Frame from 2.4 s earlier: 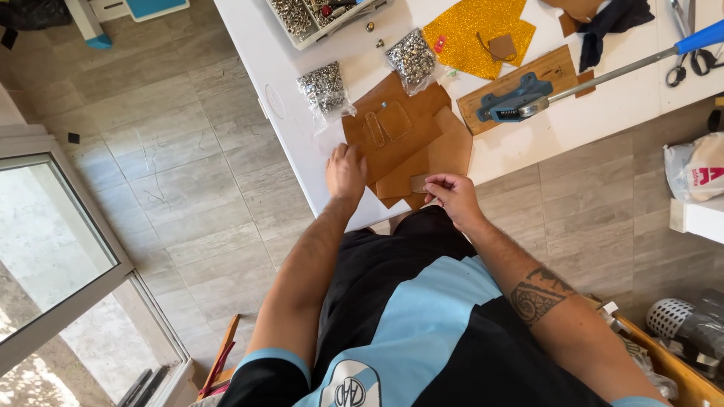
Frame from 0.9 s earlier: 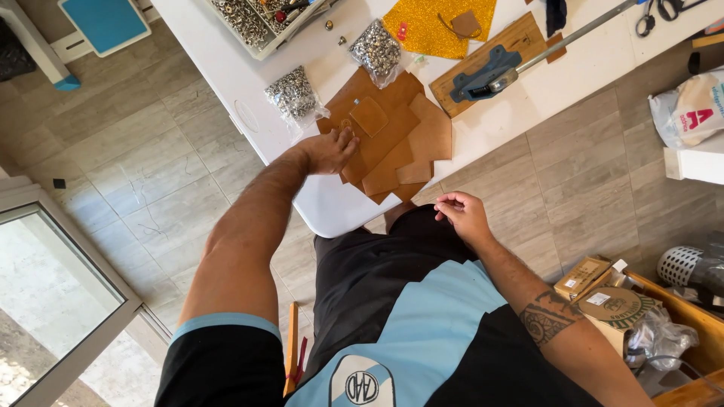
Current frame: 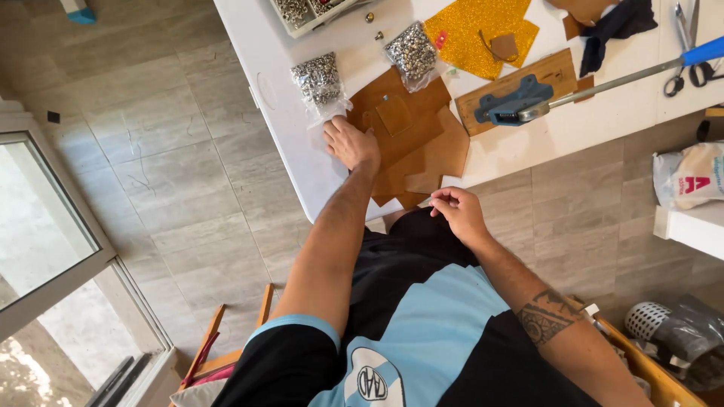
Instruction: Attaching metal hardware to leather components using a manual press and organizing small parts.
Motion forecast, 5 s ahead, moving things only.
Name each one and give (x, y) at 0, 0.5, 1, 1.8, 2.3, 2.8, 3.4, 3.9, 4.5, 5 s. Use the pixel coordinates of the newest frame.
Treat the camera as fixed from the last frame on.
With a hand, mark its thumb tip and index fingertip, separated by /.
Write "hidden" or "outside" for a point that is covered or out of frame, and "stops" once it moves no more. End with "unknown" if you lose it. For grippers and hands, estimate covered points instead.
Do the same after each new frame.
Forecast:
brown leather piece with stitched patches: (385, 122) (386, 121) (385, 121) (386, 190) (379, 185) (378, 196) (373, 195) (376, 192) (379, 203) (361, 168)
left hand: (371, 132)/(346, 124) (360, 133)/(350, 126) (355, 140)/(346, 126) (385, 182)/(379, 159) (384, 185)/(382, 161) (381, 187)/(380, 162) (371, 170)/(371, 164) (377, 171)/(377, 164) (370, 227)/(363, 195) (352, 156)/(338, 141)
right hand: (435, 201)/(432, 196) (439, 192)/(436, 187) (444, 194)/(441, 189) (394, 174)/(398, 167) (388, 173)/(393, 168) (386, 171)/(392, 161) (386, 189)/(392, 189) (386, 179)/(393, 177) (385, 196)/(391, 183) (379, 144)/(392, 129)

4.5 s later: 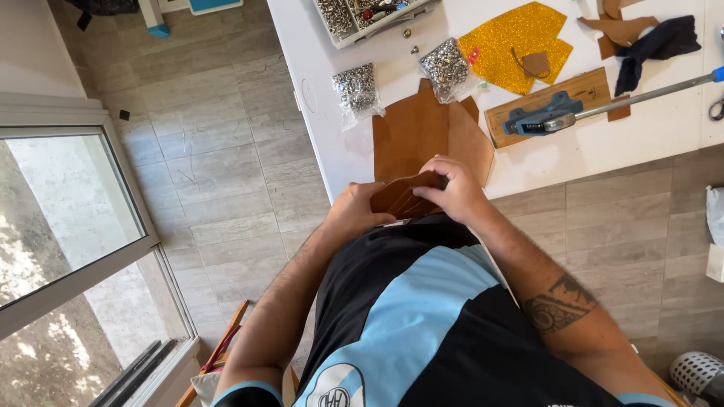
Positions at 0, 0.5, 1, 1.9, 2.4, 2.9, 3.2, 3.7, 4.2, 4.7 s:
brown leather piece with stitched patches: (405, 197) (391, 165) (386, 168) (376, 170) stops
clear bag of silver rivets: (356, 89) (356, 89) (356, 89) (350, 86) (353, 96) (358, 98) (363, 103) (365, 106) (364, 103) (361, 101)
left hand: (395, 219)/(391, 190) (383, 153)/(372, 139) (371, 153)/(359, 146) (355, 116)/(351, 115) (363, 118)/(356, 116) (369, 120)/(359, 108) (371, 123)/(370, 119) (366, 117)/(366, 116) (368, 120)/(369, 116) (375, 123)/(376, 117)
right hand: (412, 191)/(418, 179) (409, 145)/(423, 132) (410, 150)/(413, 137) (374, 113)/(371, 103) (369, 127)/(371, 123) (383, 131)/(381, 123) (381, 128)/(383, 122) (390, 131)/(389, 131) (377, 126)/(378, 131) (378, 123)/(379, 122)

